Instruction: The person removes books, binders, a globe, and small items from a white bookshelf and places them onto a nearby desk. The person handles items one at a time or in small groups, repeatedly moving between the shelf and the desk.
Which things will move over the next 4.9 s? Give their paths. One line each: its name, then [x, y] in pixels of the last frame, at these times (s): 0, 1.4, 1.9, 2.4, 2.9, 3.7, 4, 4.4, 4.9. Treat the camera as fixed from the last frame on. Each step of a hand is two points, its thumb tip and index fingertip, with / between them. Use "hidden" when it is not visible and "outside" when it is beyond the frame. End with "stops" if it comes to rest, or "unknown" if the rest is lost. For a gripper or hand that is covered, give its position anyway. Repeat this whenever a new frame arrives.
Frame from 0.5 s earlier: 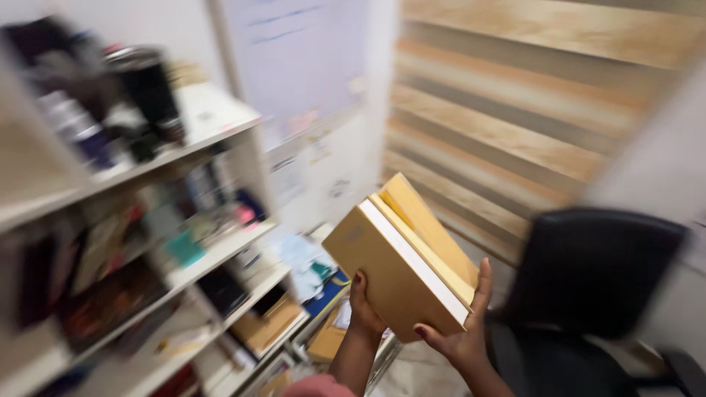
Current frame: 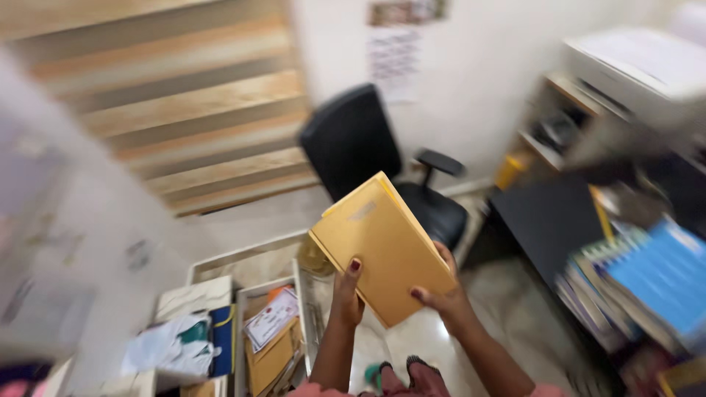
stack of gold and yellow books: [381, 249] outside outside stops
bundle of books with grey red-striped binder: outside outside outside outside outside outside outside outside [244, 386]
left hand: [355, 265]/[361, 246] outside/[700, 265] [574, 242]/[529, 226] [338, 380]/[301, 379] outside outside outside outside outside
right hand: [417, 292]/[431, 246] outside [640, 280]/[653, 256] outside/[306, 391] outside outside outside outside [193, 350]/[181, 357]

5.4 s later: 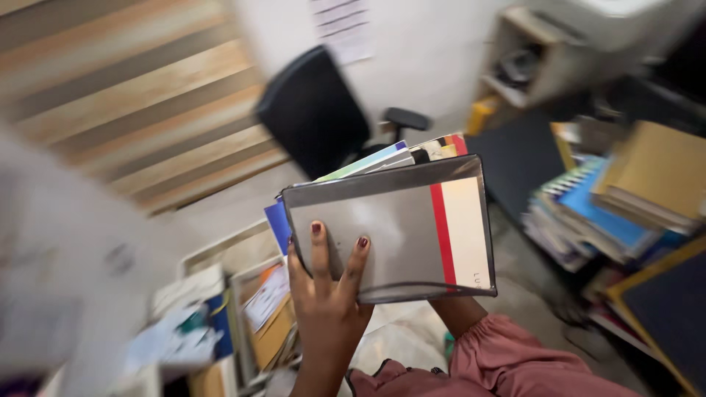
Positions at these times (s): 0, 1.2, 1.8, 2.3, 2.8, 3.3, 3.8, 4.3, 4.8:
bundle of books with grey red-striped binder: [386, 226] [557, 146] [580, 145] [585, 133] [570, 124] hidden hidden hidden hidden
left hand: [360, 286]/[365, 240] [547, 165]/[542, 130] [565, 162]/[559, 136] [573, 163]/[556, 140] [569, 152]/[543, 135] [463, 186]/[446, 173] [324, 354]/[289, 386] outside outside
right hand: [422, 200]/[406, 196] [563, 182]/[546, 175] [585, 201]/[574, 196] [601, 192]/[586, 186] [558, 183]/[536, 180] [459, 146]/[431, 166] [325, 282]/[315, 301] [254, 375]/[249, 392] [218, 342]/[214, 350]

